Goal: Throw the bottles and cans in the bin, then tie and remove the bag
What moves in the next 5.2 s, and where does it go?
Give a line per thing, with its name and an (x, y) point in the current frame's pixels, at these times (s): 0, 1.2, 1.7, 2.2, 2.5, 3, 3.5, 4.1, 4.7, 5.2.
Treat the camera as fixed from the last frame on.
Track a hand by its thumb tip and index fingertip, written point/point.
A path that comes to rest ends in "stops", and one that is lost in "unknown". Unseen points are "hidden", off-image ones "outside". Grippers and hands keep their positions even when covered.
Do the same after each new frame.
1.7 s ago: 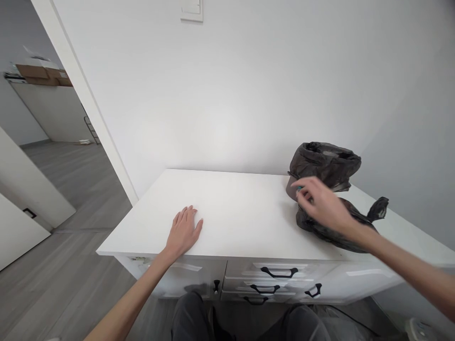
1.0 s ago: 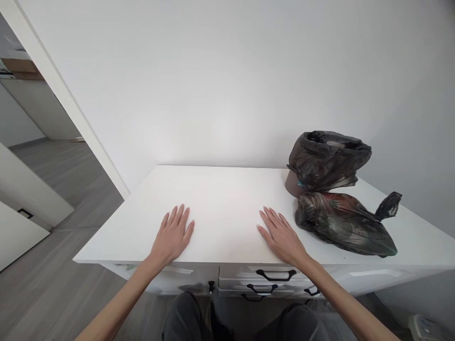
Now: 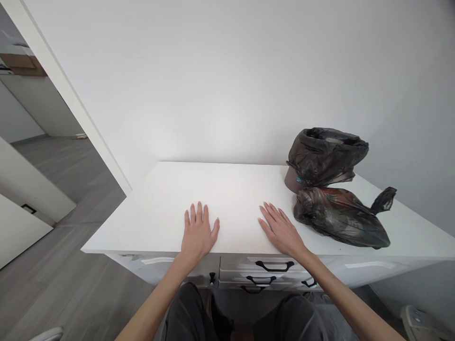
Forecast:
black plastic bag: (340, 218) (340, 218) (337, 216) (289, 210) (223, 207) (218, 204) (220, 197) (221, 193) (225, 194) (225, 195)
left hand: (217, 221)/(208, 206) (215, 223)/(206, 207) (214, 223)/(204, 208) (214, 223)/(206, 208) (210, 224)/(203, 208) (208, 214)/(189, 198) (214, 215)/(192, 199) (226, 222)/(227, 215) (223, 223)/(223, 224) (214, 218)/(215, 220)
right hand: (260, 222)/(260, 207) (308, 226)/(301, 200) (382, 215)/(375, 208) (325, 229)/(317, 215) (273, 231)/(266, 219) (249, 215)/(248, 215) (245, 212)/(250, 211) (239, 218)/(242, 219) stops

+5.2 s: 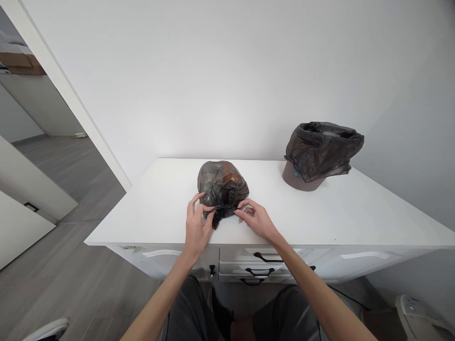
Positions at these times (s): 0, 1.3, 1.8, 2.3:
left hand: (212, 210)/(213, 212) (191, 208)/(183, 195) (165, 207)/(157, 199) (215, 222)/(218, 216)
right hand: (235, 211)/(239, 210) (250, 204)/(257, 191) (253, 207)/(254, 202) (254, 213)/(248, 206)

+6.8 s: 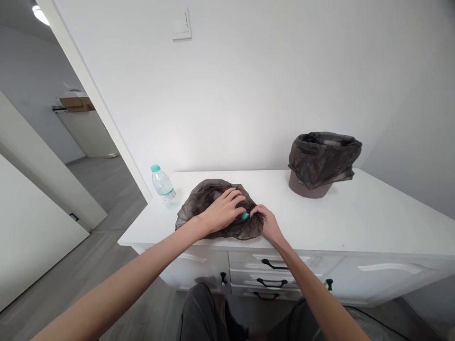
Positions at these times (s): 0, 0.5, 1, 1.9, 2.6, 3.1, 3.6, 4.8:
black plastic bag: (215, 204) (228, 216) (219, 212) (219, 212) (224, 213) (224, 216) (227, 218) (220, 220)
clear plastic bottle with teal cap: (240, 214) (230, 201) (136, 189) (149, 196) stops
orange drink can: hidden hidden (213, 212) (213, 212) (215, 209) (212, 209) (195, 213) (143, 221)
left hand: (237, 214)/(244, 213) (242, 202)/(245, 195) (123, 172)/(123, 172) (142, 184)/(127, 177) (200, 218)/(221, 211) (205, 216)/(212, 202) (204, 223)/(194, 203) (167, 236)/(160, 227)

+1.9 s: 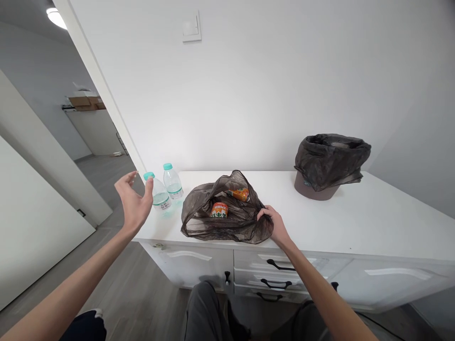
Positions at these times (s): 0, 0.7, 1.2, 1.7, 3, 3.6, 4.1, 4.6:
black plastic bag: (226, 210) (231, 211) (231, 214) (234, 216) (227, 218) (237, 209) (233, 215) (228, 225)
orange drink can: (220, 210) (222, 207) (218, 207) (205, 210) (152, 217) stops
orange drink can: (240, 194) (240, 194) (240, 194) (240, 194) (240, 194) (246, 191) (239, 199) (222, 193)
left hand: (154, 181)/(139, 173) (208, 215)/(228, 209) (212, 214)/(219, 200) (214, 219)/(204, 200) (180, 230)/(174, 221) (242, 197)/(246, 191) (237, 210)/(240, 193) unknown
right hand: (263, 223)/(258, 222) (264, 223)/(258, 221) (264, 223)/(258, 223) (264, 223)/(259, 223) (263, 224)/(258, 224) (265, 212)/(262, 199) (262, 213)/(261, 200) (261, 218)/(262, 202)

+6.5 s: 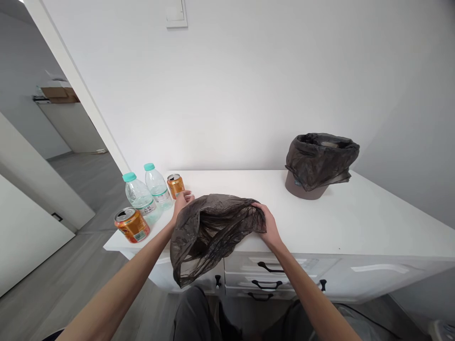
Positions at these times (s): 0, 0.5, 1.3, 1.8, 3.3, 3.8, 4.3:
black plastic bag: (212, 232) (214, 230) (219, 254) (223, 265) (197, 251) (166, 262) (195, 268)
left hand: (195, 197)/(189, 194) (194, 198)/(190, 196) (192, 214)/(196, 217) (209, 244)/(209, 242) (167, 197)/(175, 186) unknown
right hand: (253, 222)/(252, 205) (253, 221)/(253, 205) (235, 276)/(223, 260) (242, 262)/(234, 259) (253, 237)/(247, 237) (235, 238)/(213, 226) (244, 238)/(240, 230)

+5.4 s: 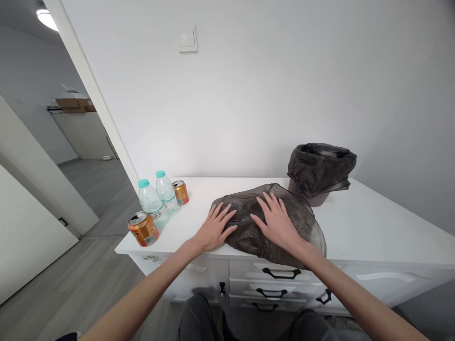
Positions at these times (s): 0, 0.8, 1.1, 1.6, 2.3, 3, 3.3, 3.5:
black plastic bag: (264, 224) (259, 231) (254, 242) (249, 230) (239, 228) (247, 237) (254, 237) (255, 229)
left hand: (233, 226)/(235, 211) (228, 244)/(233, 225) (216, 280)/(220, 237) (202, 243)/(197, 223) (217, 248)/(224, 230) (204, 273)/(221, 262) (235, 275)/(250, 262) (252, 267)/(259, 241)
right hand: (255, 214)/(259, 197) (289, 279)/(272, 241) (320, 267)/(293, 244) (275, 200)/(279, 194) (250, 223)/(252, 212) (227, 290)/(218, 254) (250, 241)/(242, 236) (254, 223)/(253, 217)

